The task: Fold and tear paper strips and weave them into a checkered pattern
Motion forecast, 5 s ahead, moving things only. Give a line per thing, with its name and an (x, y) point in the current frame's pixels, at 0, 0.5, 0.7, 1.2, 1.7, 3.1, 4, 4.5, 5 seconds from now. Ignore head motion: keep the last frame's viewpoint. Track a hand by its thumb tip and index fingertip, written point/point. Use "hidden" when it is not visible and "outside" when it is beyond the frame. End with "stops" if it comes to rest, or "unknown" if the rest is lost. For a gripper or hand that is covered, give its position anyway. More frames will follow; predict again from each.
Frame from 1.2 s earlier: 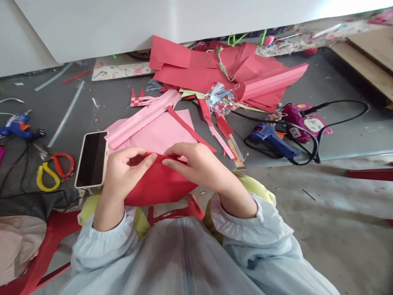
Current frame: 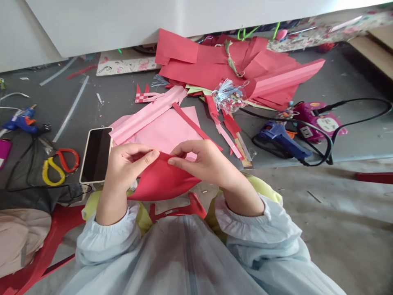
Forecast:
red paper sheet with a folded edge: (163, 176) (167, 179) (168, 180) (166, 178) (173, 185) (172, 187) (167, 178) (175, 187) (174, 193)
left hand: (160, 152)/(158, 154) (161, 154)/(158, 153) (164, 158)/(160, 154) (157, 155)/(153, 158) (167, 163)/(168, 162) (163, 153)/(159, 161) (156, 158)/(156, 158) (156, 167)/(157, 166) (165, 174)/(169, 175)
right hand: (169, 160)/(169, 164) (171, 158)/(170, 163) (174, 156)/(172, 162) (172, 157)/(169, 159) (174, 161)/(169, 164) (177, 157)/(175, 161) (178, 164)/(176, 163) (178, 164)/(177, 166) (174, 172)/(172, 172)

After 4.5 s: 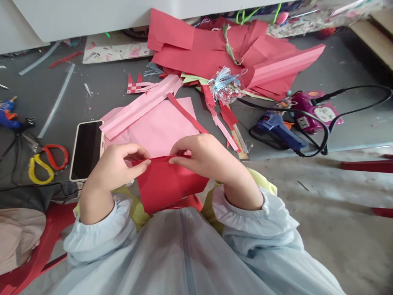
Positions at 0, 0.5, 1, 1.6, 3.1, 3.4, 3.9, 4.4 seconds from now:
red paper sheet with a folded edge: (170, 182) (169, 189) (168, 193) (170, 192) (169, 180) (169, 182) (167, 177) (171, 175)
left hand: (149, 163)/(151, 161) (160, 169)/(164, 170) (159, 171)/(162, 172) (157, 169)/(162, 173) (160, 166)/(163, 169) (160, 168)/(163, 173) (150, 167)/(154, 171) (165, 169)/(168, 171)
right hand: (173, 159)/(172, 161) (169, 167)/(167, 167) (169, 168)/(168, 170) (168, 166)/(166, 169) (171, 164)/(168, 168) (172, 165)/(169, 169) (178, 166)/(175, 165) (175, 165)/(171, 168)

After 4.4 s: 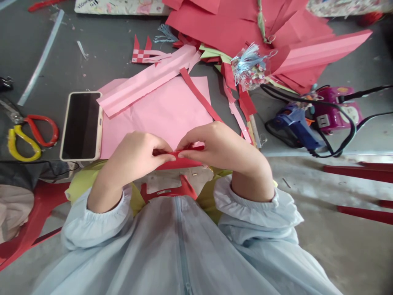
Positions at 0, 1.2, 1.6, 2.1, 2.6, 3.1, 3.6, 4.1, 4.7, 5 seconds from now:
red paper sheet with a folded edge: (176, 162) (173, 160) (174, 159) (175, 161) (173, 164) (173, 160) (160, 147) (159, 145) (156, 140) (155, 142)
left hand: (170, 156)/(172, 158) (162, 150)/(165, 154) (170, 150)/(172, 152) (170, 150)/(171, 152) (169, 149)/(171, 153) (166, 145)/(167, 146) (180, 147)/(178, 125) (182, 151)/(182, 125) (180, 146)/(175, 127) (175, 147)/(165, 127)
right hand: (182, 152)/(177, 155) (182, 148)/(181, 150) (181, 148)/(178, 151) (182, 145)/(180, 148) (181, 143)/(177, 151) (181, 139)/(178, 143) (201, 114)/(198, 111) (192, 130)/(181, 121) (189, 128)/(180, 121) (192, 129)/(179, 122)

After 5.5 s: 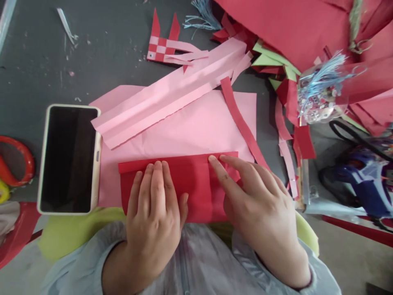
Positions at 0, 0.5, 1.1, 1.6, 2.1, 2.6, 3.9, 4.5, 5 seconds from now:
red paper sheet with a folded edge: (181, 188) (181, 191) (181, 192) (181, 195) (187, 199) (182, 197) (201, 220) (200, 226) (199, 217)
left hand: (185, 192)/(166, 166) (165, 192)/(148, 168) (164, 189)/(148, 162) (163, 187)/(140, 161) (135, 174)/(141, 154) (130, 169)/(132, 154) (119, 186)/(106, 181) (119, 184)/(105, 176) (120, 184)/(105, 175)
right hand: (234, 179)/(211, 158) (236, 181)/(212, 160) (235, 180)/(211, 160) (236, 178)/(212, 159) (240, 164)/(217, 149) (225, 159)/(216, 150) (281, 176)/(279, 171) (304, 180)/(283, 177) (296, 178)/(282, 176)

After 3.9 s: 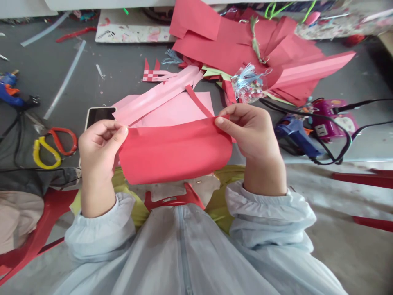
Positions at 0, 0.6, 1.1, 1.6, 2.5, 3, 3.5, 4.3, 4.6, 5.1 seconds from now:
red paper sheet with a folded edge: (175, 152) (174, 155) (172, 148) (172, 150) (176, 163) (180, 170) (173, 169) (158, 166) (164, 157) (178, 140)
left hand: (129, 129)/(123, 129) (129, 128)/(122, 127) (129, 124)/(122, 124) (135, 129)/(119, 119) (158, 140)/(151, 132) (176, 150)/(174, 148) (157, 141)/(154, 143) (119, 126)/(114, 123) (126, 128)/(121, 127) (120, 114)/(120, 108)
right hand: (210, 119)/(217, 122) (215, 115)/(217, 124) (215, 117)/(218, 123) (215, 125)/(218, 120) (195, 150)/(196, 153) (179, 152)/(177, 157) (184, 153)/(182, 158) (202, 144)/(201, 149) (208, 128)/(207, 134) (239, 107)/(245, 105)

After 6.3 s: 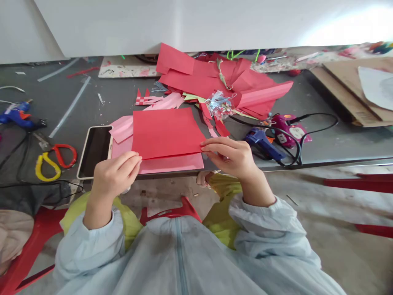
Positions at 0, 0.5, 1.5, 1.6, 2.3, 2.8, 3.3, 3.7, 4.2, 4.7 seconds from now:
left hand: (135, 161)/(140, 160) (146, 167)/(148, 171) (163, 178)/(161, 162) (162, 176)/(160, 161) (169, 181)/(159, 160) (166, 180)/(158, 160) stops
right hand: (207, 150)/(200, 153) (190, 154)/(186, 158) (166, 156)/(169, 161) (166, 155)/(169, 160) (165, 154)/(171, 158) stops

